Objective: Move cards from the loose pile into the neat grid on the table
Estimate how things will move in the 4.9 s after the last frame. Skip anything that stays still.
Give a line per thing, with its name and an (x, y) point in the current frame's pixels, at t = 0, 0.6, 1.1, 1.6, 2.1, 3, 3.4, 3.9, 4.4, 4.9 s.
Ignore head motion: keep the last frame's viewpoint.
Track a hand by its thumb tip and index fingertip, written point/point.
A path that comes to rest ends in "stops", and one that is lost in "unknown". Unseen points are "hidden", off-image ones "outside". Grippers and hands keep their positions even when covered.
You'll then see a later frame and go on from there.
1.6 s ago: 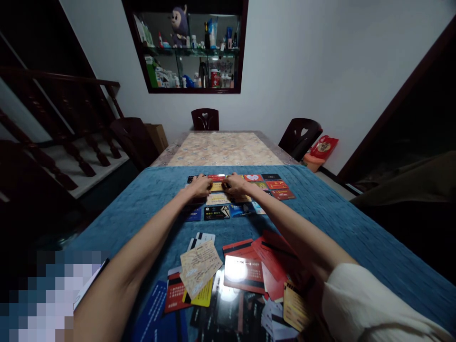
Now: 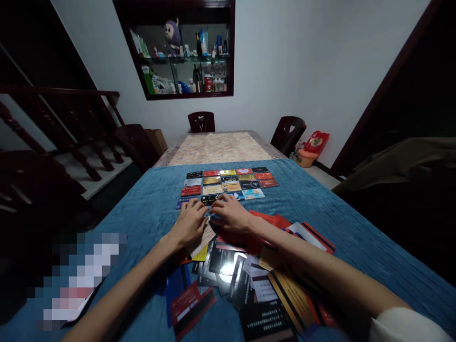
beige printed card: (205, 235) (205, 235) (203, 235) (205, 234) (204, 227) (204, 223) (202, 223) (202, 222) (205, 221) (208, 221)
left hand: (207, 218)/(210, 216) (198, 242)/(198, 235) (201, 240)/(201, 239) (198, 236)/(203, 238) (192, 230)/(204, 224) (193, 224)/(199, 221) (191, 223)/(197, 219) (192, 223)/(198, 216) (197, 229)/(200, 211) (198, 230)/(203, 214)
right hand: (213, 222)/(209, 214) (207, 241)/(207, 233) (210, 241)/(209, 230) (211, 230)/(210, 230) (217, 224)/(212, 223) (217, 223)/(208, 212) (215, 222)/(207, 212) (215, 221)/(210, 212) (217, 221)/(214, 215) (220, 221)/(217, 215)

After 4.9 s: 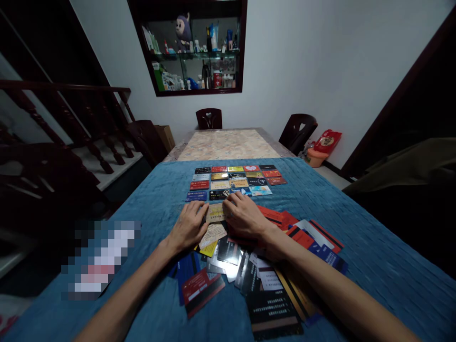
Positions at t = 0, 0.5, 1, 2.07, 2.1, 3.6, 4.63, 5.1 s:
beige printed card: (217, 213) (219, 199) (220, 184) stops
left hand: (206, 221)/(211, 206) (208, 208)/(213, 197) (212, 190)/(214, 186) (210, 189)/(211, 190) (210, 189)/(211, 190) (215, 189)/(218, 189) (252, 216)/(257, 210) (258, 219)/(263, 217)
right hand: (228, 214)/(225, 208) (231, 204)/(226, 195) (230, 189)/(228, 184) (226, 187)/(225, 186) (226, 187)/(225, 186) (231, 185)/(228, 182) (270, 215)/(268, 208) (270, 221)/(271, 217)

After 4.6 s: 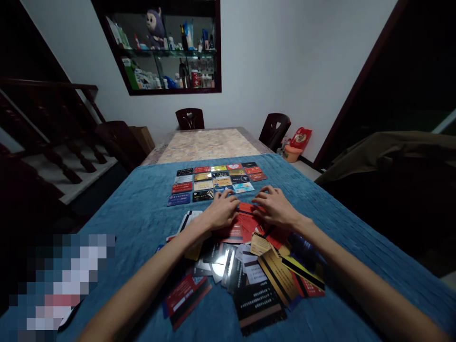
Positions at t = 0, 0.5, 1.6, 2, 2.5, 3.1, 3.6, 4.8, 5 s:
red card with black stripe: (247, 209) (251, 210) (251, 207) (250, 206) (250, 205) (248, 205) (246, 202) (239, 196) (233, 193)
left hand: (236, 214)/(241, 208) (243, 217)/(247, 214) (236, 206)/(244, 207) (236, 205)/(244, 205) (235, 204)/(244, 203) (233, 202)/(243, 201) (232, 202)/(241, 202) (226, 201)/(232, 189) (221, 199)/(226, 188)
right hand: (253, 211)/(251, 205) (253, 218)/(254, 213) (260, 208)/(254, 206) (262, 208)/(255, 206) (262, 207)/(253, 198) (258, 208)/(251, 197) (258, 206)/(251, 196) (247, 200)/(242, 189) (242, 197)/(237, 187)

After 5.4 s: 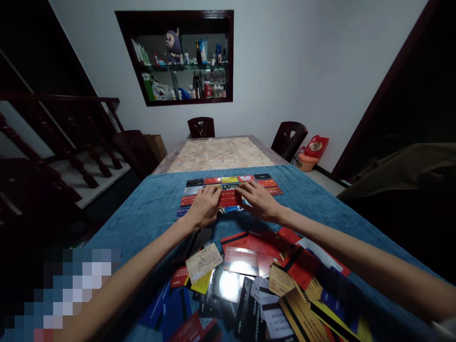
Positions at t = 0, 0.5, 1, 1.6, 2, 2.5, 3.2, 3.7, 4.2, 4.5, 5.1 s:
red card with black stripe: (229, 199) (213, 180) (210, 176) (211, 179) (211, 179) stops
left hand: (217, 205)/(223, 193) (205, 189)/(208, 182) (203, 183)/(206, 179) (204, 185)/(206, 184) (204, 186)/(207, 185) (204, 186)/(208, 184) (201, 183)/(209, 179) (210, 195)/(217, 188) (218, 218)/(227, 211) (226, 239)/(233, 231) (242, 275)/(239, 256)
right hand: (241, 203)/(234, 192) (223, 184)/(221, 181) (219, 180)/(217, 177) (219, 183)/(218, 181) (221, 183)/(218, 182) (221, 183)/(220, 182) (224, 182)/(221, 179) (229, 188)/(230, 190) (240, 206)/(240, 208) (245, 230)/(244, 228) (246, 283)/(246, 260)

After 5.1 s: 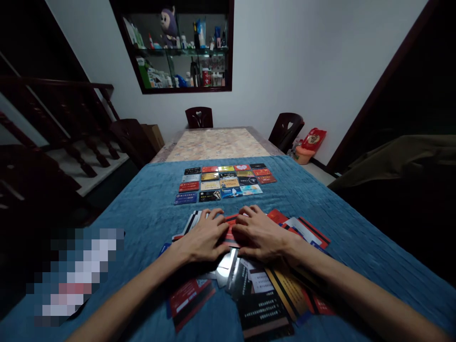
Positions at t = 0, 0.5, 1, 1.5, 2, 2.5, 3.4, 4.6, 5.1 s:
glossy red card with text: (232, 236) (232, 236) (232, 229) (231, 223) (231, 221) (229, 219) (231, 217) (220, 206) (196, 194)
left hand: (233, 247)/(232, 233) (232, 247)/(231, 240) (221, 233)/(229, 235) (218, 227)/(233, 223) (220, 225)/(232, 222) (217, 220)/(228, 216) (218, 218)/(227, 211) (208, 215)/(215, 199) (188, 203)/(194, 191)
right hand: (237, 254)/(238, 236) (238, 246)/(239, 240) (239, 231)/(238, 234) (245, 225)/(234, 221) (242, 224)/(234, 219) (237, 226)/(232, 213) (243, 217)/(237, 209) (230, 211)/(226, 199) (208, 200)/(205, 188)

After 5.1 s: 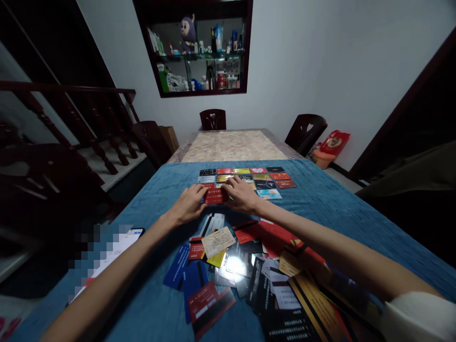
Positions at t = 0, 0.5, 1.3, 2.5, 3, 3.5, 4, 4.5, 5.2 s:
glossy red card with text: (214, 195) (204, 186) (204, 187) (203, 188) (206, 189) stops
left hand: (205, 204)/(211, 192) (196, 192)/(200, 187) (195, 193)/(199, 190) (195, 193)/(200, 189) (198, 195)/(202, 193) (216, 217)/(221, 214) (241, 249)/(247, 249) (242, 257)/(246, 253) (237, 266)/(247, 253)
right hand: (225, 202)/(222, 189) (214, 190)/(214, 184) (214, 192)/(213, 188) (213, 190)/(212, 188) (221, 194)/(217, 188) (241, 220)/(238, 216) (256, 249)/(255, 245) (257, 258)/(256, 256) (256, 265)/(245, 254)

